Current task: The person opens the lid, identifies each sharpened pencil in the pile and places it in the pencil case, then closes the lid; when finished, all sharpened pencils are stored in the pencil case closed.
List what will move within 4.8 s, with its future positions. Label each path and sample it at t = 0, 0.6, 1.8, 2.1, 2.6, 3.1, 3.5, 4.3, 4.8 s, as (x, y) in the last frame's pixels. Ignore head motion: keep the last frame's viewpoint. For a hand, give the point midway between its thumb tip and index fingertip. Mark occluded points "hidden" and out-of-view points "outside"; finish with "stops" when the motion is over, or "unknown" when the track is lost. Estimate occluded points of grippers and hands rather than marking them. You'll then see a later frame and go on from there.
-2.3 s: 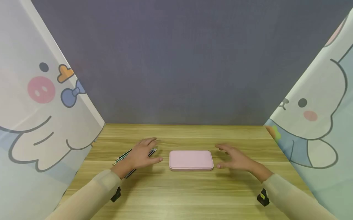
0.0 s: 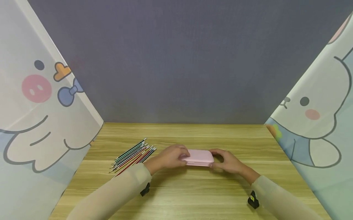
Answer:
left hand: (188, 163) (191, 163) (194, 160) (190, 160) (172, 154) (170, 144) (169, 138) stops

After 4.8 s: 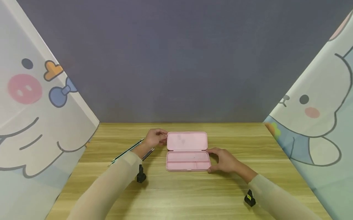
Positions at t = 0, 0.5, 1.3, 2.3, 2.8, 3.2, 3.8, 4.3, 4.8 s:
dark green pencil: hidden hidden (129, 150) (129, 149) (129, 148) (133, 143) (165, 149) (184, 156) (188, 159)
left hand: (166, 136) (148, 137) (124, 151) (122, 154) (122, 153) (128, 147) (162, 151) (182, 159) (185, 162)

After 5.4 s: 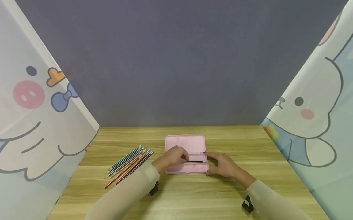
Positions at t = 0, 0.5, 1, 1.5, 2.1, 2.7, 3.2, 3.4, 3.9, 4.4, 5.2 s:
teal pencil: hidden hidden hidden hidden hidden (127, 156) (127, 156) (126, 155) (126, 153) (145, 150) (183, 158)
left hand: (187, 165) (188, 162) (163, 152) (130, 153) (124, 157) (123, 158) (121, 159) (121, 160) (121, 158) (141, 154) (183, 161)

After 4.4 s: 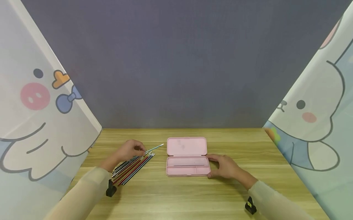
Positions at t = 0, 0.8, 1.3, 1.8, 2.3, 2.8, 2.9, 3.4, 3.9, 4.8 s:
teal pencil: (146, 152) (185, 160) (188, 163) stops
left hand: (143, 156) (184, 163) (188, 166) (189, 166) (182, 160) (144, 156) (137, 155) (127, 159) (126, 162) (125, 161)

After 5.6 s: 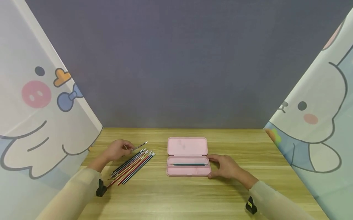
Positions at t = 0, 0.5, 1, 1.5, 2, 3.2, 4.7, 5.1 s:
dark pencil with white tip: (132, 150) (162, 152) (184, 156) (188, 161) stops
left hand: (130, 152) (161, 155) (184, 159) (189, 165) (189, 166) (166, 155) (128, 161) (128, 160)

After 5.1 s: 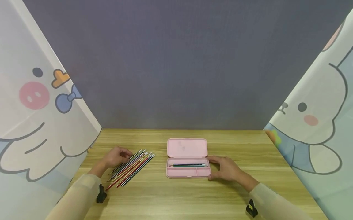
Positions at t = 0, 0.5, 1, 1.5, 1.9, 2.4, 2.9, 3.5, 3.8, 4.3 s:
gray pencil: (127, 160) (126, 161) (128, 156) (154, 155) (177, 160) (188, 162) stops
left hand: (127, 162) (125, 162) (128, 158) (156, 157) (177, 162) (191, 166) (192, 169) (191, 168) (186, 163) (151, 156)

